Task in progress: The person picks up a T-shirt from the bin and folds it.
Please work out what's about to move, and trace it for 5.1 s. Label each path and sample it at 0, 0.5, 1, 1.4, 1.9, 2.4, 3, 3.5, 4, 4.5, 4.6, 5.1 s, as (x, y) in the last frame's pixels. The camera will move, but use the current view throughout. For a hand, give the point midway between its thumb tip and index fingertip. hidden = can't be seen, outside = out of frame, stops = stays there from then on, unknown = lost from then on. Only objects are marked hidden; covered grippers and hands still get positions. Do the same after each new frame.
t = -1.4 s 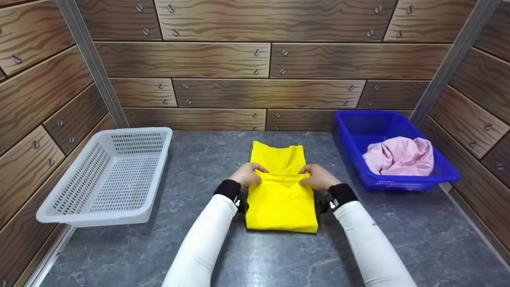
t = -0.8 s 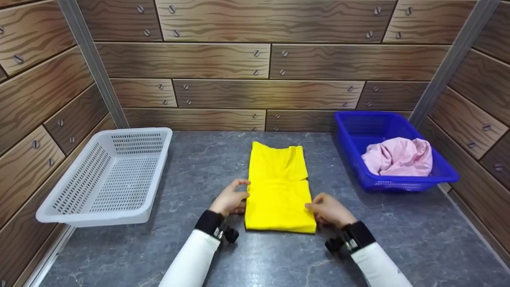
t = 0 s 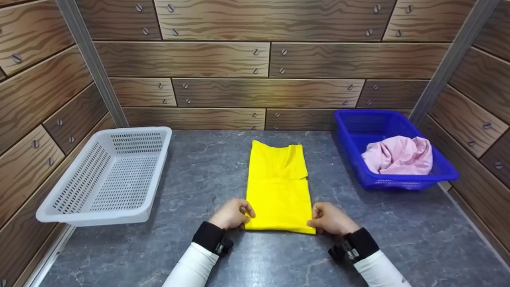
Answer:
yellow T-shirt: (279, 188) (278, 188) (278, 188) (278, 188) (278, 188) (279, 186) (279, 187) (279, 191) (282, 216) (280, 201) stops
left hand: (258, 221) (273, 219) (279, 238) (267, 238) (269, 224) (273, 219) (271, 221) (265, 226) (258, 226) (262, 183) (263, 179) (256, 181)
right hand: (317, 223) (304, 215) (296, 241) (308, 238) (308, 236) (298, 226) (309, 215) unknown

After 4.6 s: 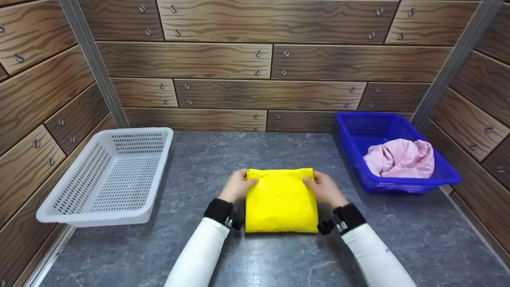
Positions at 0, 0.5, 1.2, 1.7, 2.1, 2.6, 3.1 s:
left hand: (264, 181) (257, 183) (260, 212) (275, 214) unknown
right hand: (309, 181) (308, 188) (318, 210) (303, 207) (291, 235) (301, 239) unknown

